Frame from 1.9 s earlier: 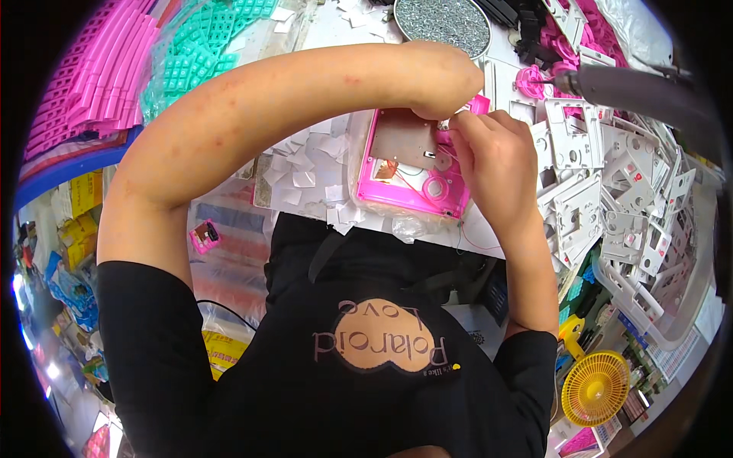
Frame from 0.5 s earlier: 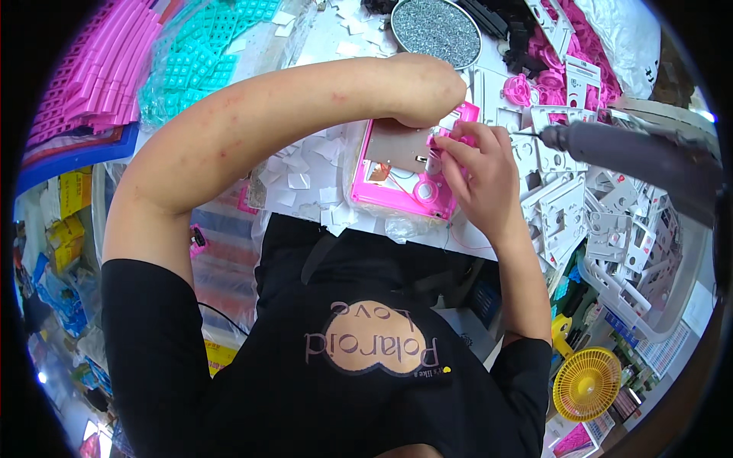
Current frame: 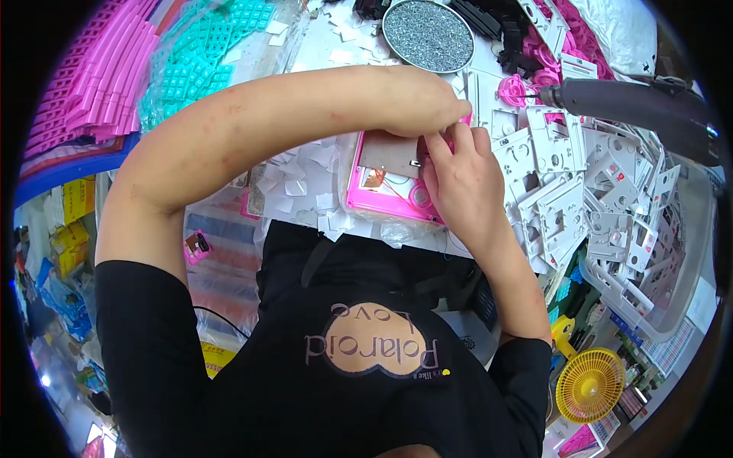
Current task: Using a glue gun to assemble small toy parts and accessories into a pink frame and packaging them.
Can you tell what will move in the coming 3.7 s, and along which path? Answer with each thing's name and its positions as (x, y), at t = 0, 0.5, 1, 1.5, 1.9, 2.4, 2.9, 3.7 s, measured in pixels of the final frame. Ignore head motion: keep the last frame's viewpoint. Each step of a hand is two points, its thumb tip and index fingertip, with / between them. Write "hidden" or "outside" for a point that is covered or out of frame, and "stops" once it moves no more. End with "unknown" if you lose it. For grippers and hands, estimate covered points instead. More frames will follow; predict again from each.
black plastic toy component: hidden hidden hidden hidden hidden (486, 11) (419, 146) (424, 151)
left hand: (437, 123)/(442, 113) (416, 26)/(411, 21) (418, 103)/(414, 90) (407, 116)/(407, 106) (400, 126)/(402, 117) (396, 119)/(397, 110) (394, 118)/(398, 111) (404, 126)/(404, 116)
right hand: (434, 160)/(428, 126) (519, 230)/(523, 204) (568, 228)/(607, 203) (425, 121)/(430, 106) (452, 37)/(458, 2) (487, 17)/(494, 3) (427, 167)/(431, 118) (422, 166)/(437, 123)

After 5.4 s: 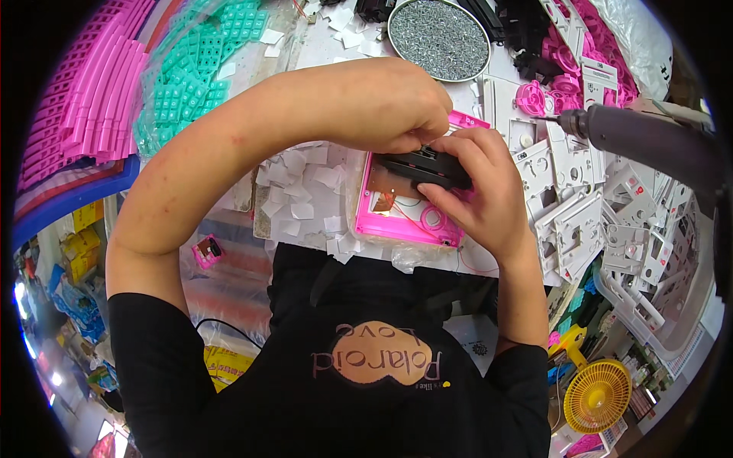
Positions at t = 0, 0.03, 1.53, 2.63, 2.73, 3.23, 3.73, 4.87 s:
gray electric screwdriver: (653, 143) (653, 143) (653, 143) (622, 278) (620, 277) (590, 227) (586, 223) (696, 168)
black plastic toy component: (424, 168) (424, 168) (422, 174) (446, 183) (444, 182) (417, 173) (408, 172) (436, 132)
left hand: (408, 141)/(406, 130) (409, 141)/(407, 130) (438, 49)/(433, 48) (432, 183)/(435, 169) (431, 186)/(431, 160) (402, 190)/(409, 152) (405, 191)/(414, 152) (411, 168)/(405, 97)
right hand: (433, 186)/(442, 148) (433, 186)/(442, 148) (440, 192)/(440, 144) (594, 304)/(619, 226) (594, 292)/(617, 215) (486, 207)/(526, 153) (468, 200)/(512, 154) (471, 126)/(469, 119)

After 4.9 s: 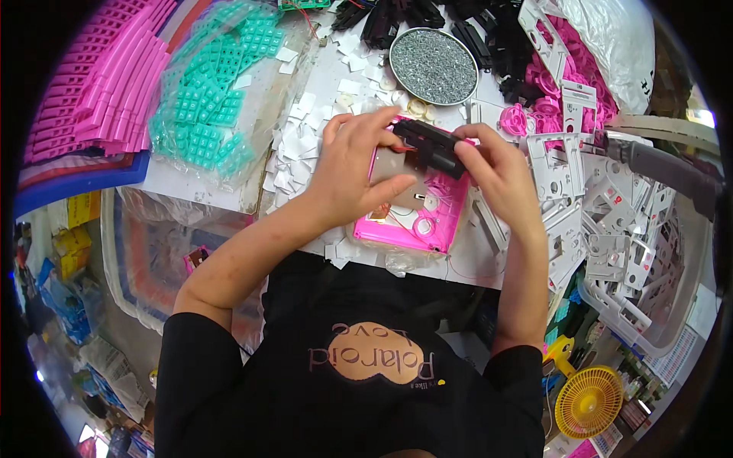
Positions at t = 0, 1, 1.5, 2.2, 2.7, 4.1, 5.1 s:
gray electric screwdriver: (667, 168) (667, 168) (609, 151) (610, 200) (577, 145) (646, 241) (621, 186)
small pink ring-shaped part: hidden hidden hidden hidden hidden (511, 123) (436, 198)
left hand: (407, 181)/(404, 118) (429, 76)/(424, 70) (460, 113)/(450, 108) (457, 160)/(458, 155) (449, 161)/(446, 146) (218, 270)/(212, 264) (408, 254)/(424, 219)
right hand: (460, 145)/(459, 139) (564, 136)/(527, 79) (529, 120)/(566, 64) (576, 168)/(593, 109) (511, 104)/(529, 92) (514, 114)/(515, 109) (644, 205)/(651, 119)

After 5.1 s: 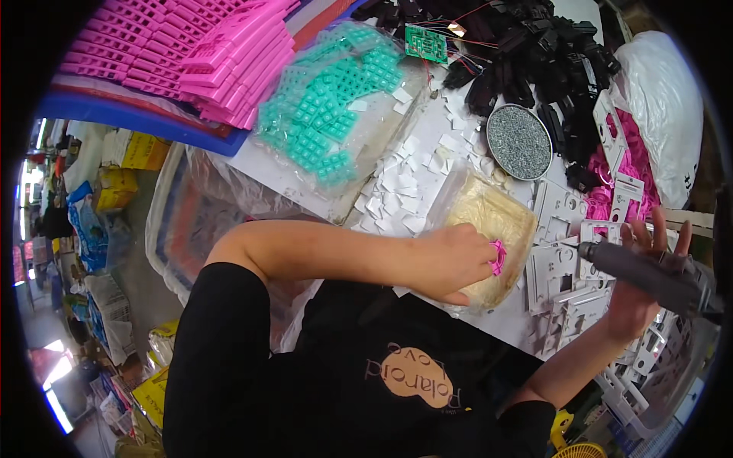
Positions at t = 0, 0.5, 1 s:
gray electric screwdriver: (647, 275) (654, 266) (655, 260)
left hand: (460, 299)/(481, 272) (413, 32)/(394, 29) (420, 96)/(397, 88)
right hand: (658, 288)/(679, 218) (639, 243)/(654, 211) (636, 229)/(653, 210)

